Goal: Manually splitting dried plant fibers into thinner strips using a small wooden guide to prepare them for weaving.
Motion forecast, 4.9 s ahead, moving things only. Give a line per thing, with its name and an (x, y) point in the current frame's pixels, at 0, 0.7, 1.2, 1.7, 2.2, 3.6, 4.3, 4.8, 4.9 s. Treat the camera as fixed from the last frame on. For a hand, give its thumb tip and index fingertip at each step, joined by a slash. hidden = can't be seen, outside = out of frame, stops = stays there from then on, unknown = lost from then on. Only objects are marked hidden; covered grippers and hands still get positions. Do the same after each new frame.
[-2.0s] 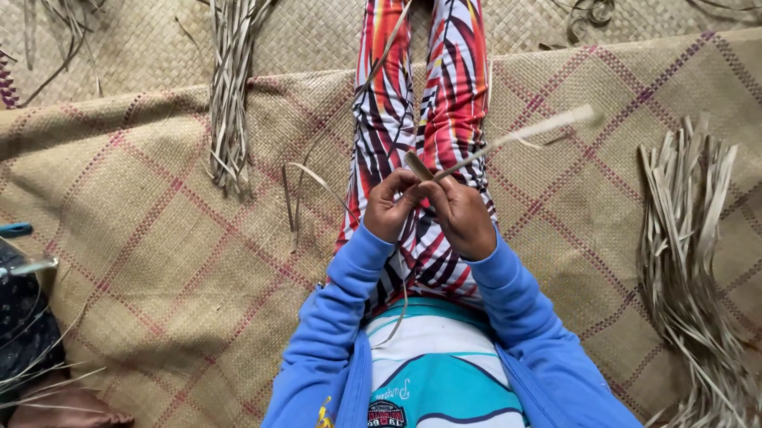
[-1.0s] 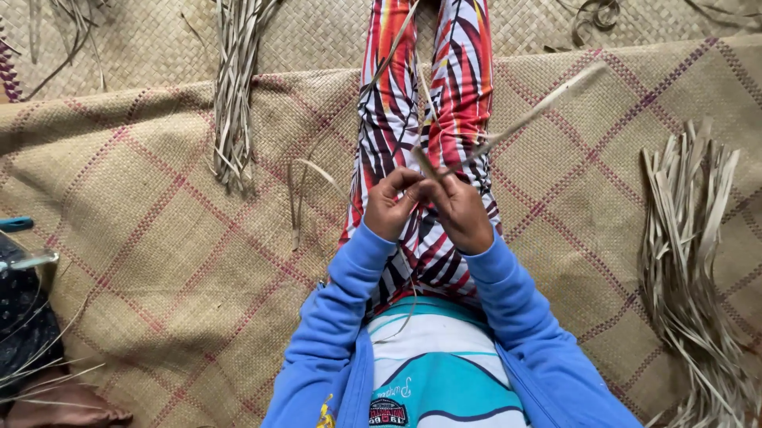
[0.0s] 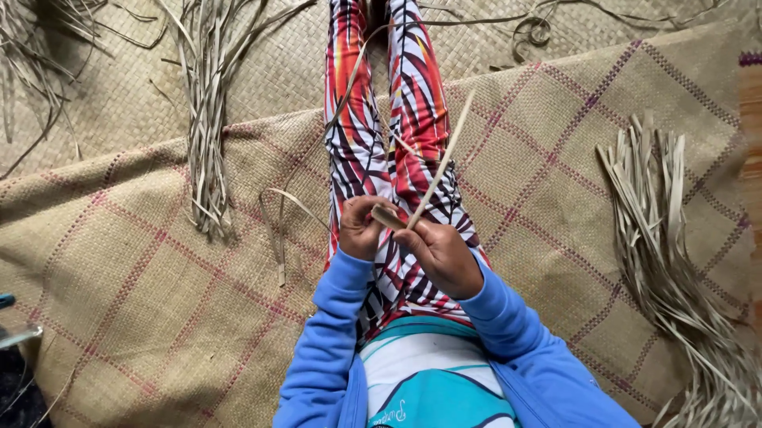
small flat wooden stick: (388, 219) (399, 196) (467, 227) (398, 203) (449, 265) (505, 229) (415, 236) (413, 195) (398, 204)
long dried fiber strip: (418, 214) (435, 193) (397, 218) (422, 199) (378, 214) (406, 218) (444, 238) (470, 210) (429, 199)
left hand: (390, 211)/(391, 211) (400, 215)/(400, 213) (400, 217)/(401, 220) (399, 216)/(399, 218) (371, 192)/(374, 196) (397, 214)/(396, 214) (393, 203)/(392, 205) (402, 218)/(400, 218) (407, 219)/(404, 218)
right hand: (399, 234)/(409, 254) (397, 215)/(411, 214) (462, 256)/(453, 254) (405, 218)/(410, 240) (454, 265)/(457, 290) (497, 229)/(483, 247) (421, 251)/(429, 272) (401, 223)/(413, 217) (408, 215)/(415, 231)

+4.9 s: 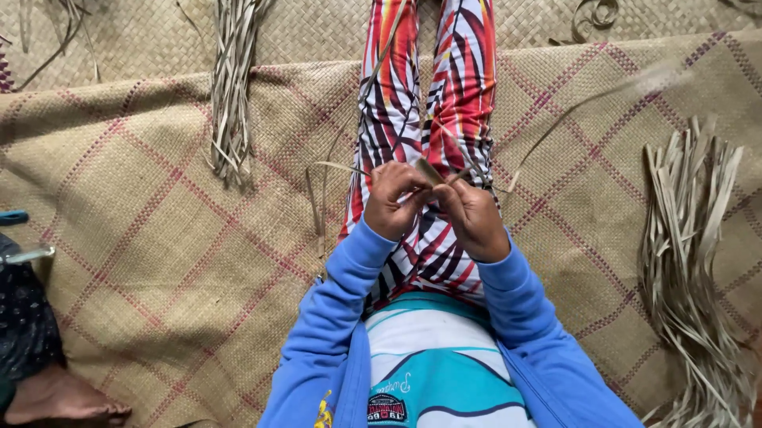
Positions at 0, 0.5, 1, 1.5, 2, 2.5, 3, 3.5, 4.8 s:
small flat wooden stick: (430, 174) (435, 177) (435, 210) (439, 175) (470, 171) (431, 184) (506, 246) (464, 172) (437, 146)
long dried fiber strip: (464, 174) (498, 181) (475, 162) (563, 175) (578, 193) (565, 166) (555, 137) (624, 123) (557, 116)
left hand: (437, 192)/(434, 190) (438, 194)/(434, 190) (417, 175)/(414, 173) (437, 191)/(433, 193) (428, 190)/(426, 189) (433, 188)/(423, 189) (401, 154)/(396, 154) (436, 188)/(431, 184) (421, 171)/(426, 175)
right hand: (440, 188)/(443, 206) (424, 194)/(431, 201) (444, 227)/(451, 254) (429, 200)/(438, 196) (453, 208)/(465, 193) (437, 202)/(439, 229) (507, 238)/(488, 261) (481, 177)/(466, 203) (443, 160)/(438, 196)

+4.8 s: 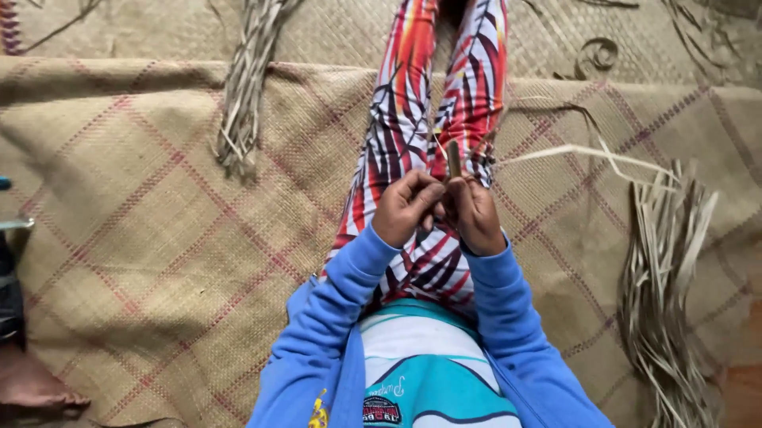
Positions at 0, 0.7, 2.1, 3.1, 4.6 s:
small flat wooden stick: (454, 163) (442, 171) (442, 173) (453, 177) (456, 181)
long dried fiber strip: (569, 149) (551, 104) (590, 194) (604, 182) (542, 187)
left hand: (434, 185)/(439, 189) (430, 191)/(433, 180) (418, 177)/(423, 175) (443, 153)/(443, 159) (437, 186)/(455, 189)
right hand: (458, 176)/(448, 210) (447, 186)/(444, 200) (434, 189)/(425, 194) (452, 190)/(442, 215) (451, 195)/(449, 207)

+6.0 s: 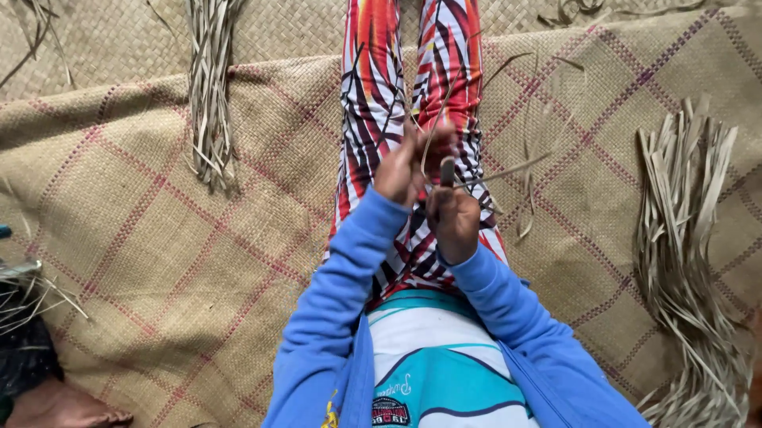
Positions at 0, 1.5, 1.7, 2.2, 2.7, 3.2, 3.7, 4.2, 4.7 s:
small flat wooden stick: (448, 175) (431, 167) (434, 167) (440, 216) (440, 170) (440, 244) (440, 171) (429, 209) (444, 168)
long dried fiber strip: (506, 172) (487, 145) (481, 164) (483, 194) (482, 164) (494, 212) (486, 158) (471, 203) (485, 163)
left hand: (407, 118)/(447, 121) (420, 172)/(430, 173) (421, 171)/(424, 175) (394, 140)/(416, 141) (424, 182)/(429, 187) (387, 130)/(393, 132) (428, 181)/(441, 174) (395, 153)/(401, 156) (422, 195)/(435, 180)
right hand: (450, 191)/(430, 220) (432, 181)/(431, 215) (434, 180)/(430, 216) (443, 226)/(439, 262) (439, 191)/(437, 222) (435, 245)/(444, 281) (443, 185)/(441, 223) (432, 222)/(435, 262) (446, 182)/(443, 220)

